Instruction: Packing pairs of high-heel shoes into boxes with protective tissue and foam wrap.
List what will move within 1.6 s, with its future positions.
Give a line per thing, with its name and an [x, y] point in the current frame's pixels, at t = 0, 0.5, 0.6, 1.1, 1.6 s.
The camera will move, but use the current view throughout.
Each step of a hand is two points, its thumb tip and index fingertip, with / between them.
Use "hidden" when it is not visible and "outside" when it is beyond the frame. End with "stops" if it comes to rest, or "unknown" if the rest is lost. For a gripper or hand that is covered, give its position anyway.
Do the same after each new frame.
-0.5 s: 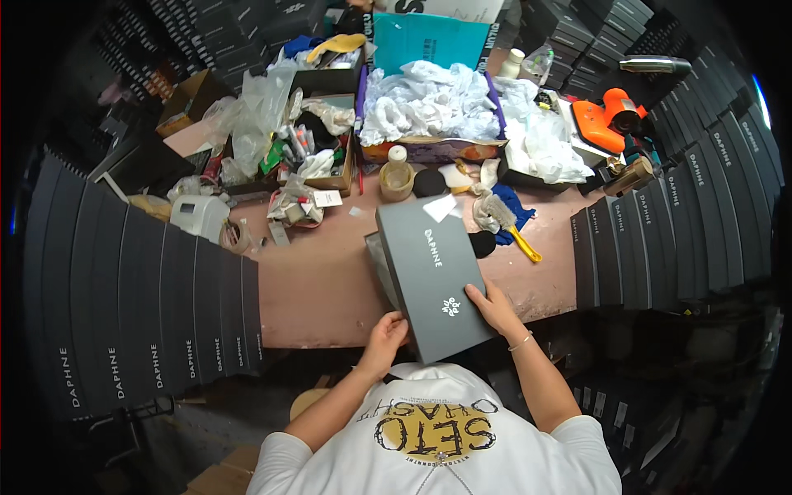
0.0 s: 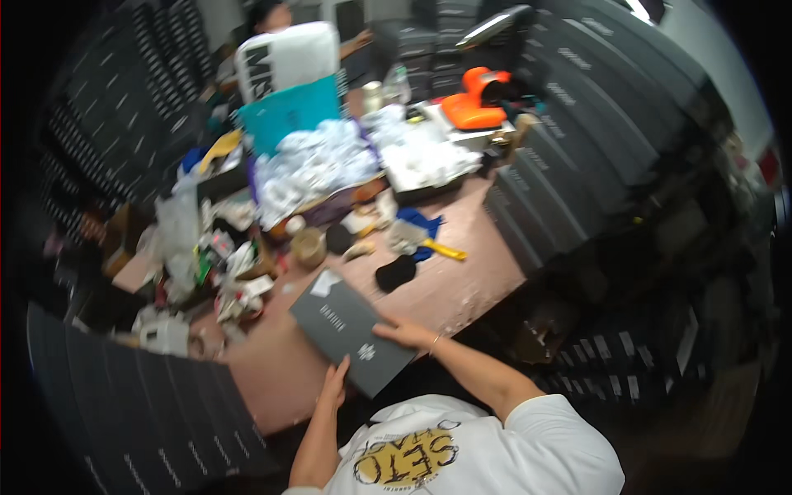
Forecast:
dark gray Daphne shoe box: [351, 332] [598, 131] [735, 175] [715, 69] hidden
left hand: [343, 358]/[347, 356] [450, 218]/[469, 170] [633, 115]/[644, 101] [752, 163]/[732, 126] [393, 381]/[375, 354]
right hand: [374, 331]/[377, 317] [593, 330]/[658, 244] [688, 273]/[737, 209] [747, 104]/[730, 94] [649, 111]/[657, 84]

